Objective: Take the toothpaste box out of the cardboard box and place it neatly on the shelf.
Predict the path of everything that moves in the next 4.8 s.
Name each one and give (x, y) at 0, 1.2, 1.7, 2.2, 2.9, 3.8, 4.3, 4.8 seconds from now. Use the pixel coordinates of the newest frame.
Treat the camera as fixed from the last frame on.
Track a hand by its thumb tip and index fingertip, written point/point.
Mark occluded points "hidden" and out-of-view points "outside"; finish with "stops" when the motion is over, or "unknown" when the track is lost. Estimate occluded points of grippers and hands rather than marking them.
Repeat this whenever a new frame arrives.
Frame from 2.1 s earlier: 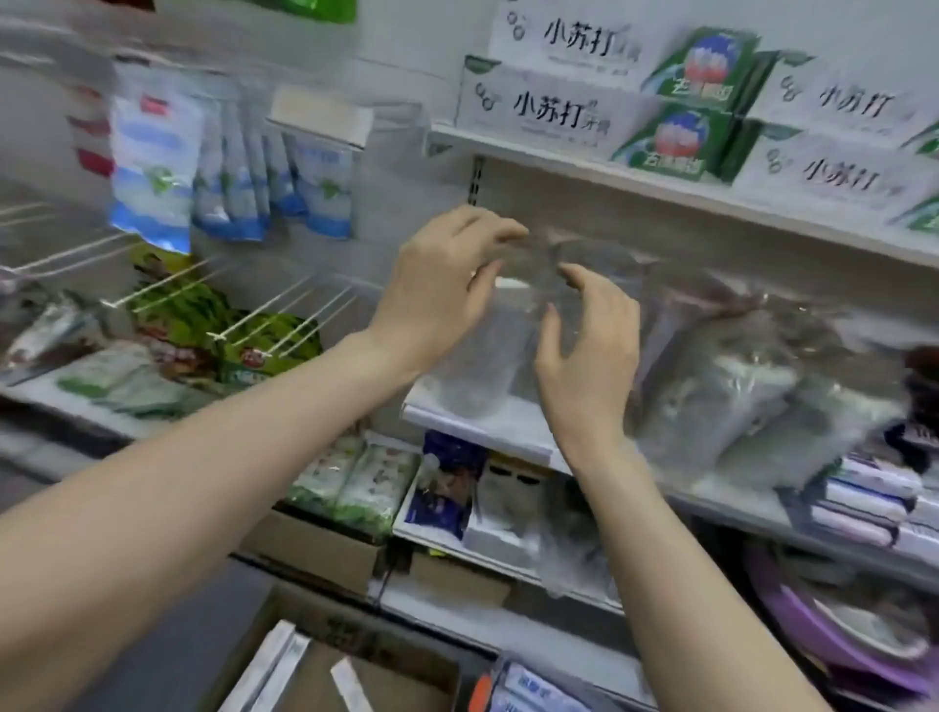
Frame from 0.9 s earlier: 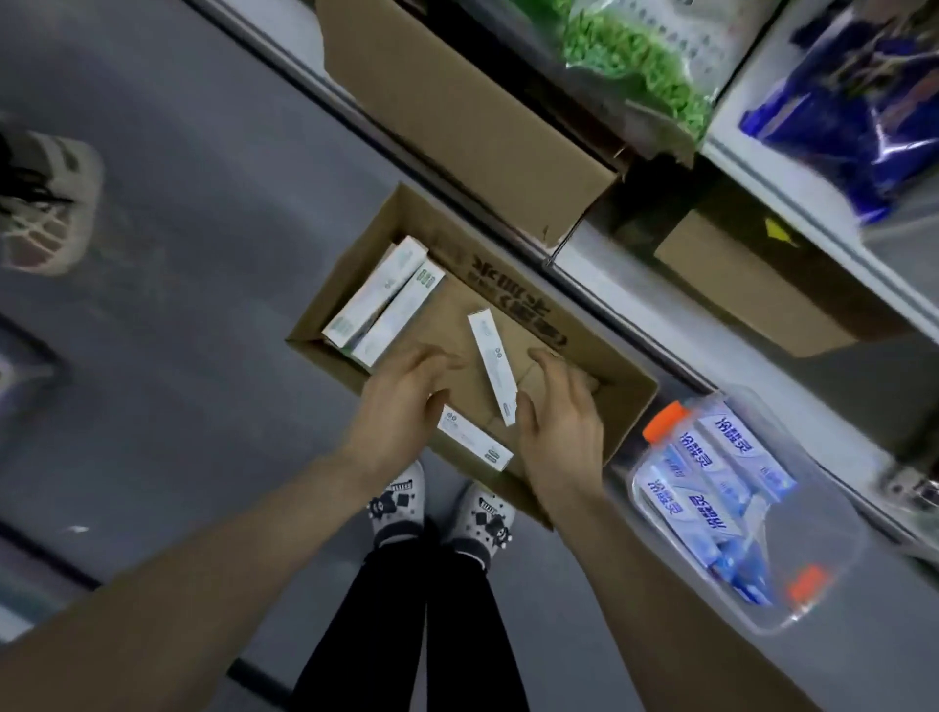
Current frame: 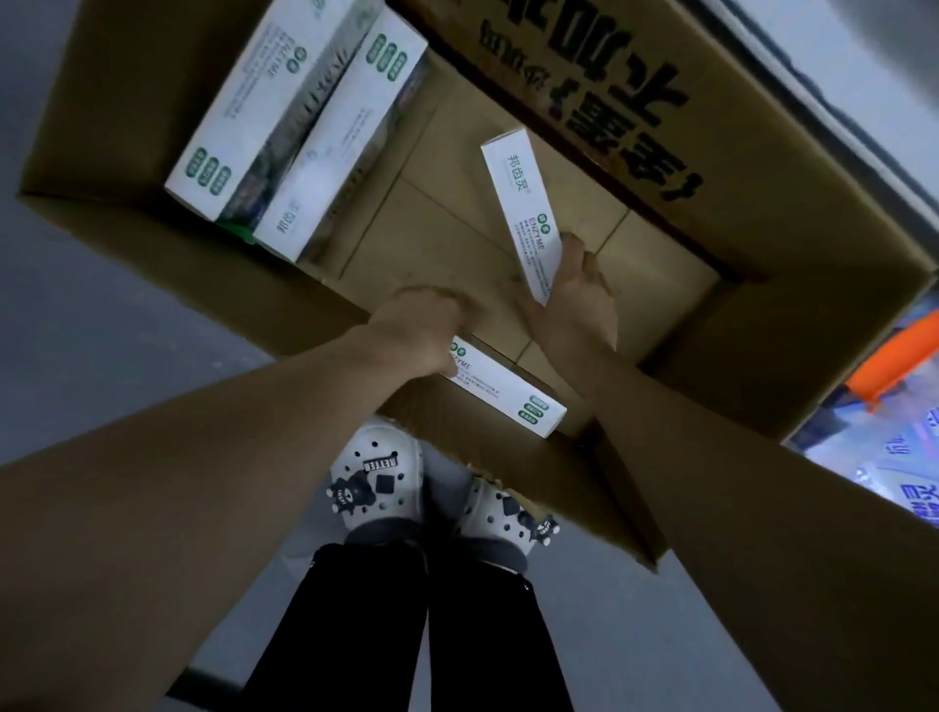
white and green toothpaste box: (528, 223) (592, 270) (621, 243) (845, 325) hidden hidden hidden hidden
white and green toothpaste box: (487, 377) (529, 363) (470, 280) (523, 161) hidden hidden hidden hidden
left hand: (458, 367)/(457, 331) (505, 336)/(552, 314) (446, 302)/(466, 249) (497, 214)/(391, 177) unknown
right hand: (515, 286)/(563, 235) (591, 330)/(630, 289) (618, 304)/(666, 261) (914, 347)/(935, 281) unknown

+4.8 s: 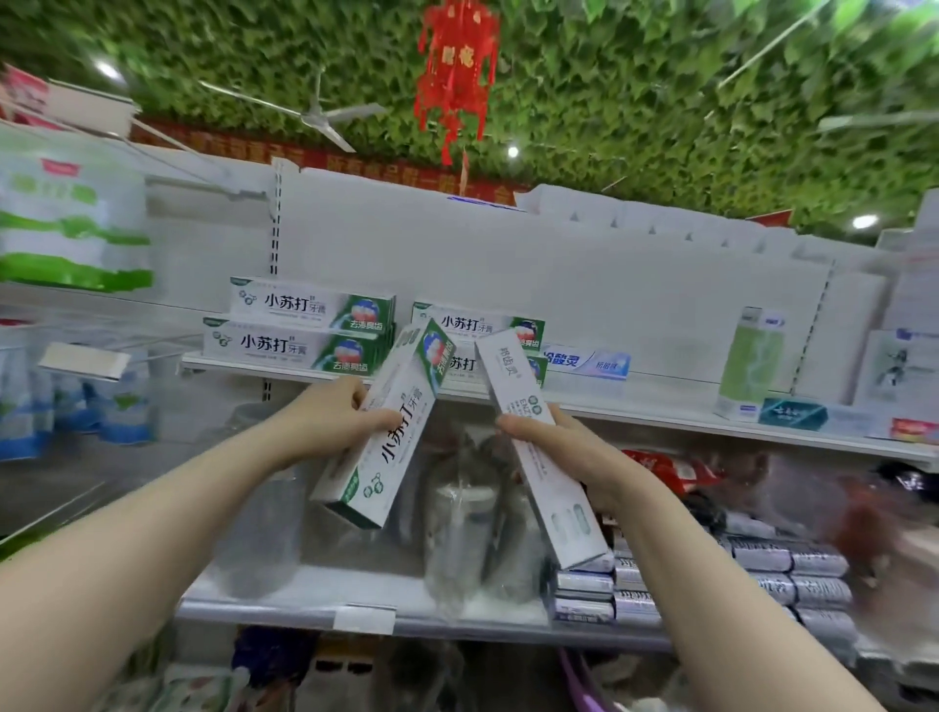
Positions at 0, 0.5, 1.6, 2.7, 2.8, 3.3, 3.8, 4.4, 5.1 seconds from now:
white and green toothpaste box: (538, 448) (524, 361) (471, 365) hidden hidden (478, 370) stops
white and green toothpaste box: (387, 421) (378, 368) (406, 357) (502, 386) (505, 372) (509, 356) (497, 298) (485, 306) (481, 303)
left hand: (403, 418)/(372, 415) (390, 361)/(365, 363) (420, 351)/(404, 341) (466, 398)/(485, 353) (465, 386)/(480, 331) (462, 363)/(457, 304) (452, 283)/(430, 233) (438, 292)/(423, 262) (430, 285)/(426, 263)
right hand: (499, 425)/(507, 423) (493, 381)/(518, 337) (479, 336)/(480, 301) (558, 374)/(558, 378) (564, 376)/(569, 368) (577, 355)/(579, 341) (559, 297)/(558, 285) (541, 304)/(560, 286) (527, 288)/(533, 301)

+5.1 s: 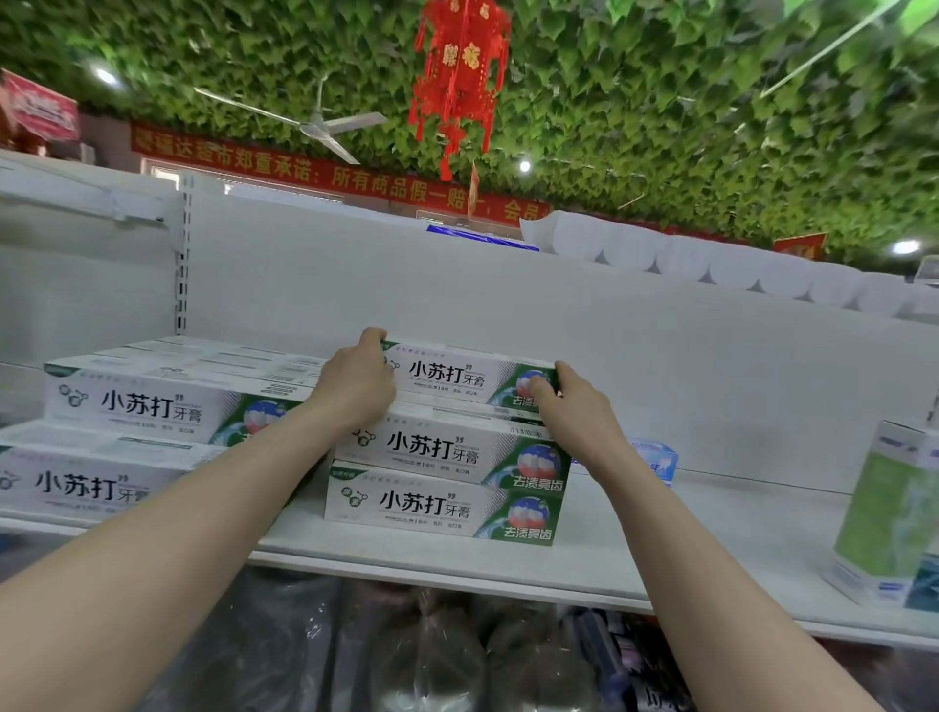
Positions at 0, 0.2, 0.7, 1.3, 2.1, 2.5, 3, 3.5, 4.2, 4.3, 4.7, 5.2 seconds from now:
left hand: (382, 366)/(382, 328) (380, 375)/(383, 327) (424, 405)/(418, 362) (432, 449)/(421, 392) (283, 571)/(280, 516) outside outside outside outside outside outside outside
right hand: (532, 377)/(540, 395) (525, 377)/(531, 389) (532, 436)/(556, 394) (527, 454)/(543, 419) (387, 554)/(404, 495) outside outside outside outside outside outside outside

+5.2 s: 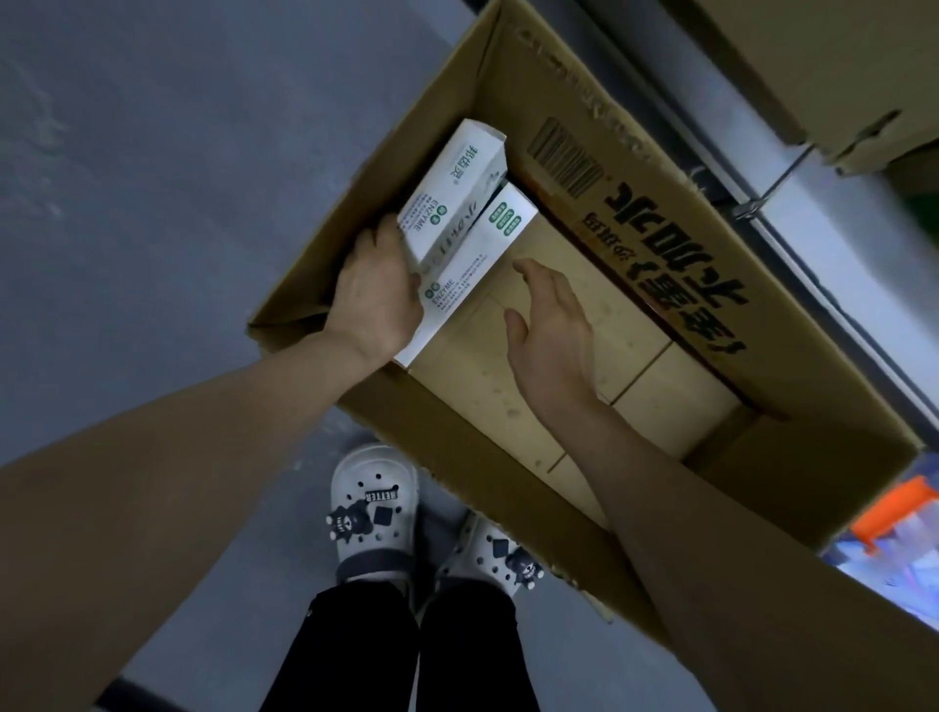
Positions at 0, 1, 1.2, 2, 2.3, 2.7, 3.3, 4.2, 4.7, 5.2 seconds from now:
white and green toothpaste box: (433, 217) (441, 227) (470, 267) hidden hidden hidden hidden hidden hidden hidden
white and green toothpaste box: (464, 275) (563, 365) (617, 380) hidden hidden hidden hidden hidden hidden hidden
left hand: (410, 276)/(397, 219) (418, 296)/(398, 230) (452, 311)/(418, 270) unknown
right hand: (517, 313)/(519, 259) (557, 362)/(590, 361) (617, 372)/(633, 374) unknown

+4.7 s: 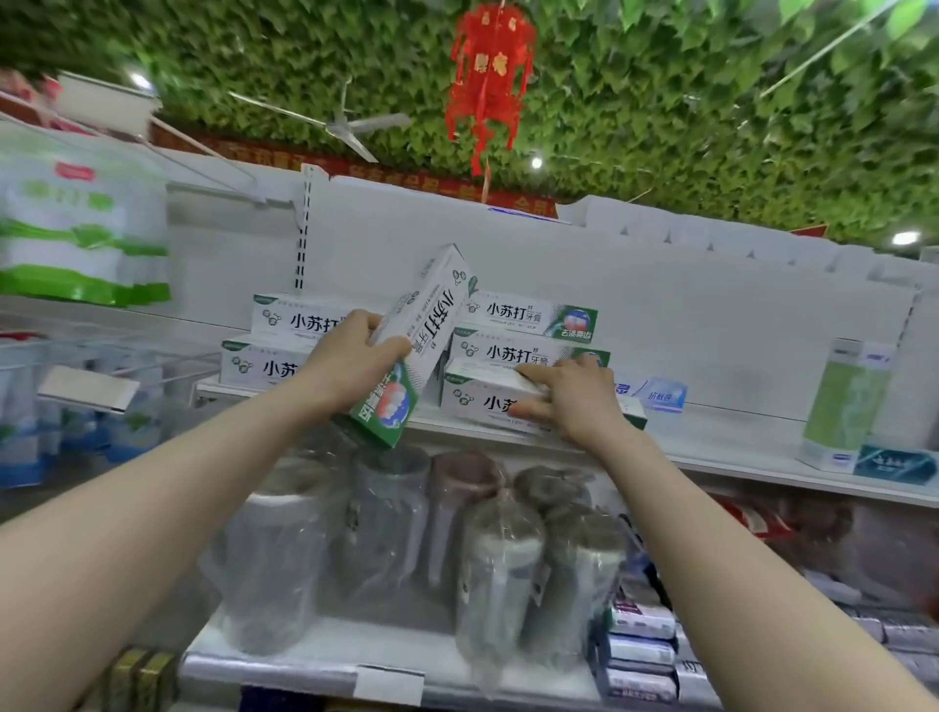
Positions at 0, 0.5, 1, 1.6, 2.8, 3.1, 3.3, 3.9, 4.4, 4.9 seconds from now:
white and green toothpaste box: (409, 345) (429, 359) (453, 372) (500, 426) (542, 454) (544, 428) (548, 407) (577, 337) (600, 331) (569, 349)
left hand: (408, 336)/(390, 325) (428, 355)/(411, 341) (456, 371)/(440, 352) (488, 432)/(491, 380) (486, 445)/(463, 435) (486, 427)/(456, 381) (484, 411)/(465, 357) (520, 351)/(489, 327) (557, 344)/(515, 310) (516, 360)/(496, 314)
right hand: (506, 402)/(517, 364) (513, 400)/(503, 372) (533, 432)/(523, 395) (576, 390)/(590, 369) (632, 474)/(637, 433) (635, 467)/(639, 414) (634, 453)/(642, 393) (642, 346)/(634, 340) (627, 334)/(613, 336) (651, 347)/(634, 362)

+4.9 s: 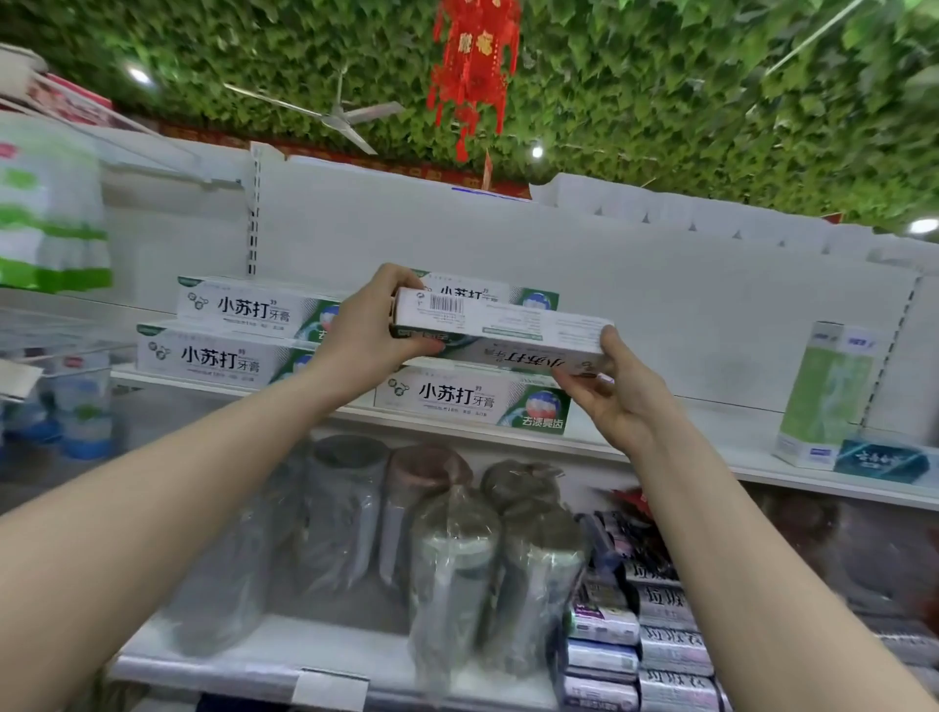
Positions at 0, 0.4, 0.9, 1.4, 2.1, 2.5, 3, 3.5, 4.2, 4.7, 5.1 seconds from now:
white and green toothpaste box: (503, 332) (496, 334) (490, 337) (455, 278) (497, 332) (495, 355) (479, 351) (481, 347) (481, 346) (473, 352) hidden
left hand: (442, 344)/(420, 292) (435, 344)/(424, 276) (425, 333)/(402, 276) (466, 286)/(461, 281) (485, 316)/(511, 288) (480, 335)/(494, 321) (402, 366)/(416, 318) (405, 341)/(398, 281) (391, 340)/(389, 310) (372, 385)/(368, 339) (171, 547)/(204, 525)
right hand: (597, 330)/(579, 347) (591, 339)/(590, 351) (579, 351)/(574, 349) (519, 361)/(527, 357) (559, 319)/(589, 273) (557, 357)/(564, 338) (547, 362)/(554, 342) (543, 358)/(561, 327) (541, 353)/(554, 350) (497, 396)/(528, 357) (286, 578)/(306, 527)

